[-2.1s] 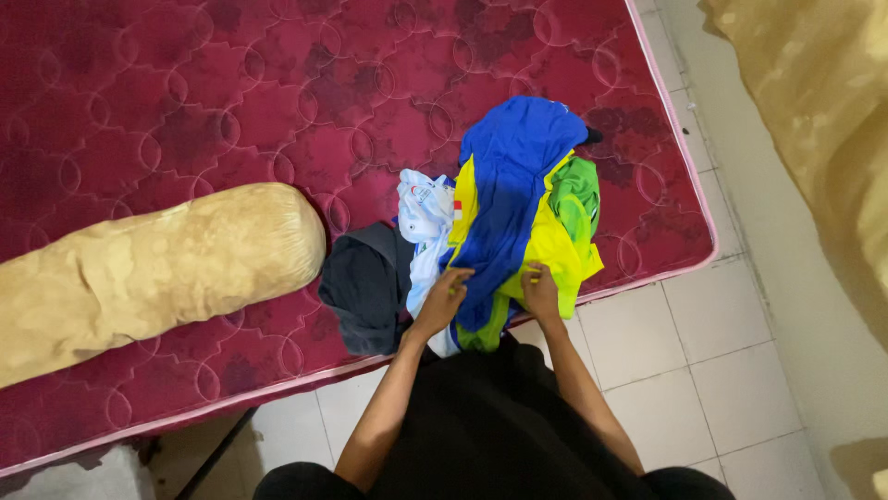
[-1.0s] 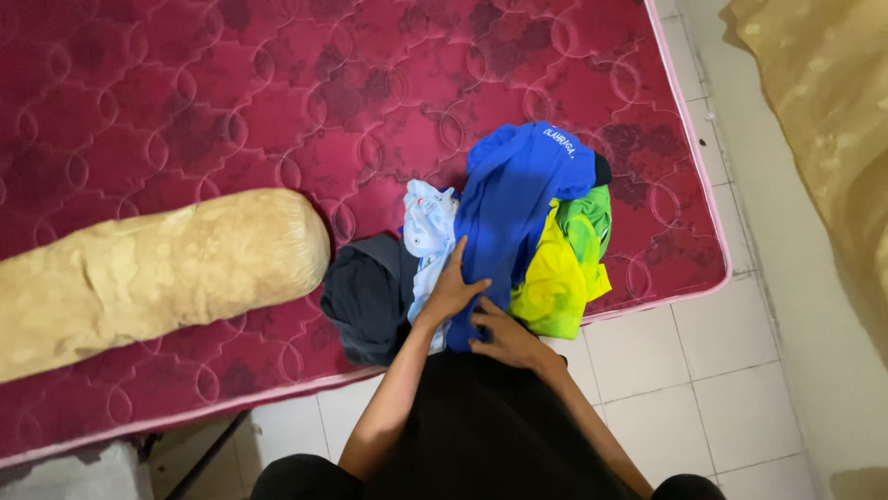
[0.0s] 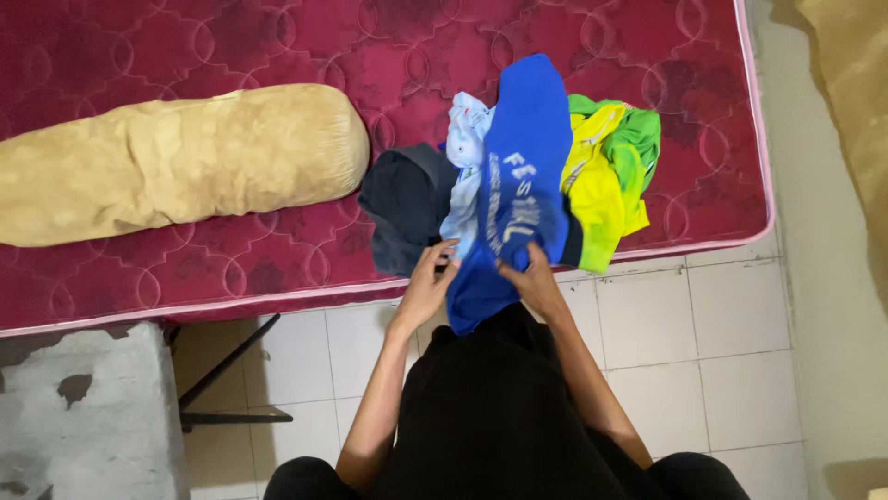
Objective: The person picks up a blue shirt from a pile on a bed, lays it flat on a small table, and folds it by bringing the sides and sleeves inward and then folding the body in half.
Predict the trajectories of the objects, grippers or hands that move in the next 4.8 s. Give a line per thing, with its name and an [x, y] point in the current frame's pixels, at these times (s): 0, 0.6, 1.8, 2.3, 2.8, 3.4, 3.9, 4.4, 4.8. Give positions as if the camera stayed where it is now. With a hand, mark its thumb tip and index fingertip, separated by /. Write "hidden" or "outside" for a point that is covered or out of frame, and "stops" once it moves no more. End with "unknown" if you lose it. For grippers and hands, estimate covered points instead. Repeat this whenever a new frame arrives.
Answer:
blue shirt with white lettering: [516, 208] [584, 180] outside outside outside outside outside outside outside
left hand: [458, 264]/[456, 243] [594, 214]/[600, 174] outside outside outside outside outside outside [165, 20]/outside
right hand: [498, 265]/[504, 249] [574, 261]/[563, 229] outside outside outside outside outside outside outside

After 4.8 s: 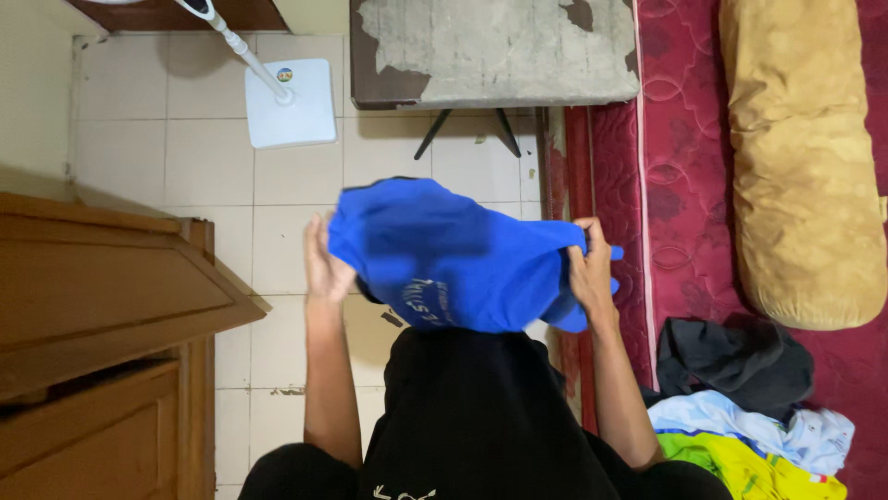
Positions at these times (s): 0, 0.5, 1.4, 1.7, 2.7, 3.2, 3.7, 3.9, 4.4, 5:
blue shirt with white lettering: [455, 261] [484, 276] [431, 237] [428, 207] outside outside [471, 25] stops
left hand: [316, 219]/[344, 208] [383, 258]/[395, 248] [315, 151]/[322, 144] [298, 92]/[300, 81] unknown
right hand: [570, 237]/[571, 229] [560, 245]/[569, 236] [596, 238]/[601, 229] [603, 215]/[607, 211] outside outside [558, 23]/[561, 10] [553, 34]/[560, 22] [581, 38]/[614, 27] [580, 31]/[595, 24]

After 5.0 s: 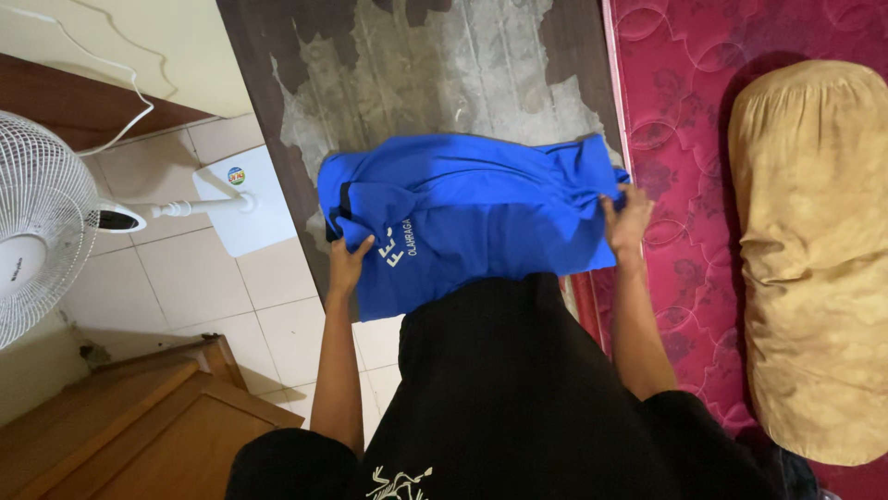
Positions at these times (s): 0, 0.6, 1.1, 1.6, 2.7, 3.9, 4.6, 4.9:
blue shirt with white lettering: [475, 219] [478, 221] [481, 220] [474, 222] [451, 124] [439, 114] [433, 152] [437, 159]
left hand: [372, 238]/[367, 240] [373, 237]/[365, 237] [371, 237]/[367, 241] [324, 216]/[323, 214] outside [306, 144]/[290, 134] [267, 205]/[254, 199] [266, 204]/[253, 193]
right hand: [602, 198]/[620, 187] [631, 200]/[641, 200] [646, 191]/[659, 182] [646, 205]/[658, 187] outside [446, 12]/outside [467, 88]/[470, 52] [468, 90]/[471, 52]

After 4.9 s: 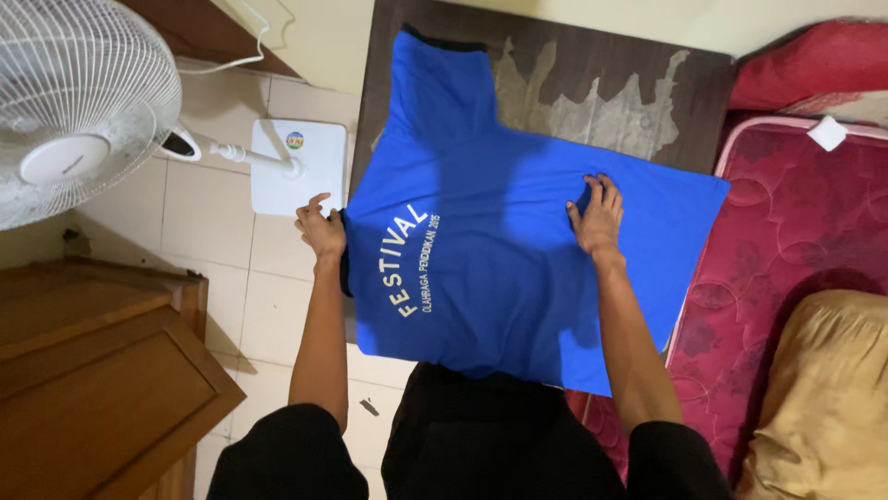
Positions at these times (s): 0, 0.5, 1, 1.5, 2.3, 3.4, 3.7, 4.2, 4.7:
blue shirt with white lettering: [511, 253] [522, 253] [529, 252] [545, 231] [551, 202] [526, 246] [527, 256] [527, 276] [532, 293]
left hand: [335, 213]/[329, 198] [442, 142]/[440, 110] [466, 93]/[465, 44] [455, 29]/[451, 2] [432, 124]/[423, 94] [376, 307]/[357, 285] [362, 352]/[335, 339] [357, 356]/[345, 354] [351, 370]/[345, 365]
right hand: [568, 207]/[588, 178] [652, 211]/[671, 190] [698, 202]/[712, 186] [719, 152]/[729, 145] [684, 200]/[715, 180] [641, 388]/[677, 395] [631, 423]/[645, 428] [638, 454]/[640, 450] [642, 455]/[653, 455]

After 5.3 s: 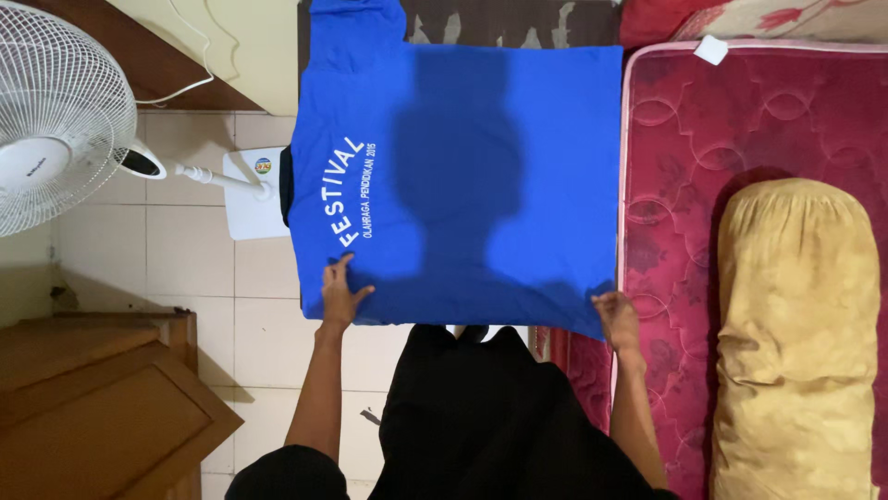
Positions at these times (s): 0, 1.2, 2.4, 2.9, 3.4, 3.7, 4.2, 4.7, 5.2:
blue shirt with white lettering: [458, 187] [439, 142] [419, 116] [408, 108] [425, 135] [426, 141] [435, 160] [446, 174] [441, 154]
left hand: [368, 286]/[342, 252] [346, 136]/[335, 111] [348, 136]/[337, 111] [347, 134]/[336, 108] [346, 136]/[336, 112] [301, 108]/[291, 99] [307, 71]/[303, 87] [304, 69]/[303, 91] [315, 82]/[312, 90]
right hand: [591, 294]/[599, 295] [541, 254]/[569, 231] outside [346, 15]/[341, 3] [372, 89]/[363, 74] [373, 94]/[369, 80] [384, 112]/[383, 101] [488, 69]/[487, 61] [583, 38]/[600, 18]

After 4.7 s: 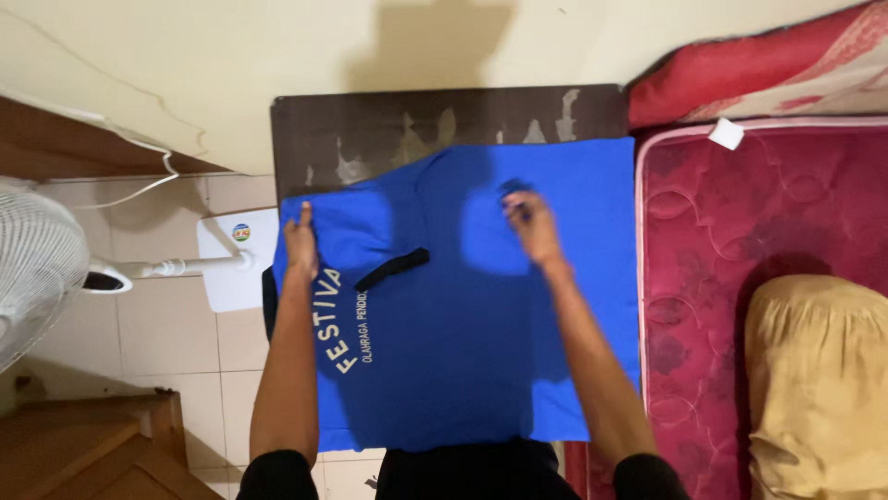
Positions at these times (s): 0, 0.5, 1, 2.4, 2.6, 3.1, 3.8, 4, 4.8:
blue shirt with white lettering: [465, 299] [463, 297] [465, 297] [457, 315] [455, 317] [454, 314] [453, 316] [455, 319] [464, 314]
left hand: [308, 204]/[306, 216] [323, 230]/[319, 232] [320, 236]/[316, 226] [314, 291]/[302, 285] [318, 289]/[304, 275] [312, 304]/[300, 290] [306, 297]/[293, 283] [295, 302]/[299, 289] [304, 259]/[289, 263]
right hand: [512, 210]/[511, 203] [610, 157]/[628, 136] [620, 133]/[637, 133] [637, 206]/[629, 209] [629, 202]/[619, 200] [618, 220]/[608, 219] [621, 237]/[621, 233] [619, 237]/[614, 235] [609, 244]/[599, 239]

